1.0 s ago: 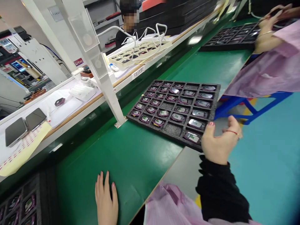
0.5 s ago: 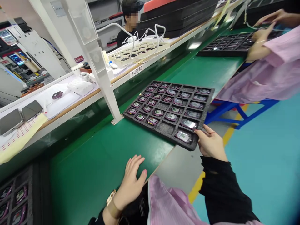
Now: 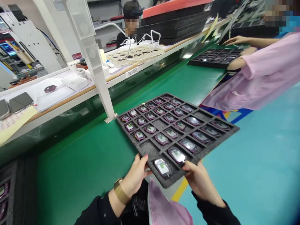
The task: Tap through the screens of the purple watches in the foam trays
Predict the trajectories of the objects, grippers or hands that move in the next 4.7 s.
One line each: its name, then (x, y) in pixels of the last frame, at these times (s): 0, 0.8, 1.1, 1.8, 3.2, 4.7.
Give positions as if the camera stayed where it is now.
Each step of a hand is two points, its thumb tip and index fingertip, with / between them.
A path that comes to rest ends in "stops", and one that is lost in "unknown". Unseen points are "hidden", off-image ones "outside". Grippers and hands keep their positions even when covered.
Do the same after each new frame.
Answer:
black foam tray of purple watches: (168, 128) (116, 173) (103, 176) (85, 164) (77, 152) (84, 147)
left hand: (149, 155)/(150, 151) outside outside outside (41, 217)/(39, 205) (41, 215)/(36, 207)

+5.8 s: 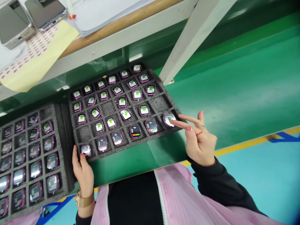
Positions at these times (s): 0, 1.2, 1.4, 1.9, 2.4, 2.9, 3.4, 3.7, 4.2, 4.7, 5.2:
left hand: (82, 153)/(74, 146) (81, 154)/(74, 147) (80, 154)/(75, 146) (81, 154)/(75, 146) (81, 154)/(75, 146) (81, 155)/(76, 146) (81, 155)/(76, 147) (82, 156)/(76, 147) (82, 156)/(77, 147) (90, 152)/(89, 141) (94, 148)/(97, 143)
right hand: (189, 127)/(171, 122) (149, 116)/(137, 112) (149, 114)/(137, 109) (148, 116)/(137, 113) (134, 122)/(123, 119) (126, 125)/(116, 122) (110, 134)/(103, 132) (109, 132)/(102, 130) (96, 139)/(92, 136) (131, 124)/(129, 125) (131, 132)/(128, 130)

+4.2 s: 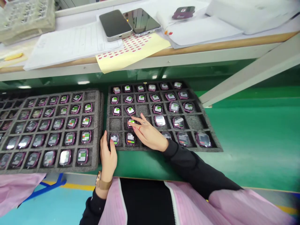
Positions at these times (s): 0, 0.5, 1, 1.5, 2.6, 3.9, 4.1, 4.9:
black foam tray of purple watches: (151, 111) (152, 110) (152, 113) (151, 123) stops
left hand: (111, 140)/(106, 131) (122, 138)/(123, 128) (126, 136)/(127, 133) (124, 150)/(127, 147) (122, 136)/(120, 146) (121, 142)/(120, 146) (120, 135)/(119, 143) (119, 149)/(124, 150)
right hand: (135, 128)/(127, 124) (173, 126)/(165, 128) (166, 135)/(161, 132) (169, 148)/(162, 145) (165, 136)/(160, 126) (198, 126)/(189, 116) (204, 128)/(195, 118) (177, 130)/(167, 121)

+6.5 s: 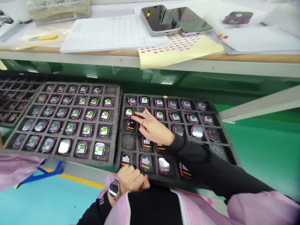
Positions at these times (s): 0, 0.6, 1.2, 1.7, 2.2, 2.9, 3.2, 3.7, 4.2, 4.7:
left hand: (143, 174)/(138, 184) (142, 174)/(139, 183) (143, 173)/(140, 184) (143, 171)/(140, 182) (142, 170)/(140, 182) (141, 168)/(141, 180) (141, 167)/(140, 179) (142, 167)/(141, 178) (141, 166)/(142, 177) (142, 163)/(144, 176)
right hand: (141, 125)/(130, 118) (141, 116)/(133, 110) (149, 120)/(142, 112) (167, 120)/(158, 112) (175, 121)/(166, 112) (192, 122)/(181, 113) (205, 121)/(194, 112) (216, 123)/(202, 114) (219, 122)/(206, 115) (223, 124)/(217, 115)

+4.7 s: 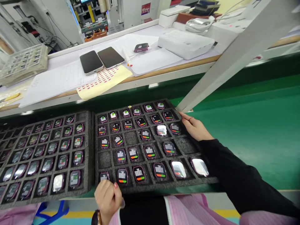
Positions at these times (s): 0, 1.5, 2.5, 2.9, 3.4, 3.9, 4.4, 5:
left hand: (114, 182)/(118, 196) (122, 185)/(124, 198) (122, 185)/(125, 196) (123, 185)/(125, 198) (123, 185)/(125, 199) (122, 187)/(125, 198) (122, 188)/(124, 199) (122, 189)/(124, 199)
right hand: (181, 119)/(176, 112) (164, 106)/(156, 106) (149, 109)/(141, 109) (139, 113)/(131, 113) (134, 113)/(127, 114) (126, 117)/(121, 117) (114, 119)/(110, 119) (108, 121)/(104, 121)

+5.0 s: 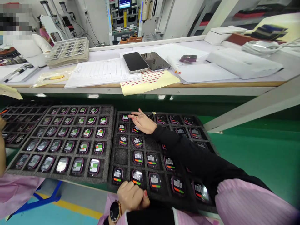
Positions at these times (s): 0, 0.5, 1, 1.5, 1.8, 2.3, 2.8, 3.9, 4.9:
left hand: (142, 188)/(141, 199) (141, 188)/(141, 199) (142, 185)/(142, 197) (147, 190)/(144, 196) (149, 188)/(145, 192) (146, 178)/(145, 184) (127, 178)/(126, 179) (128, 181)/(132, 179) (152, 184)/(159, 189)
right hand: (133, 118)/(127, 117) (130, 119)/(124, 118) (206, 128)/(193, 126) (223, 157)/(215, 154) (221, 155)/(211, 146) (221, 149)/(215, 137) (155, 184)/(146, 167) (171, 183)/(162, 172) (222, 192)/(211, 175)

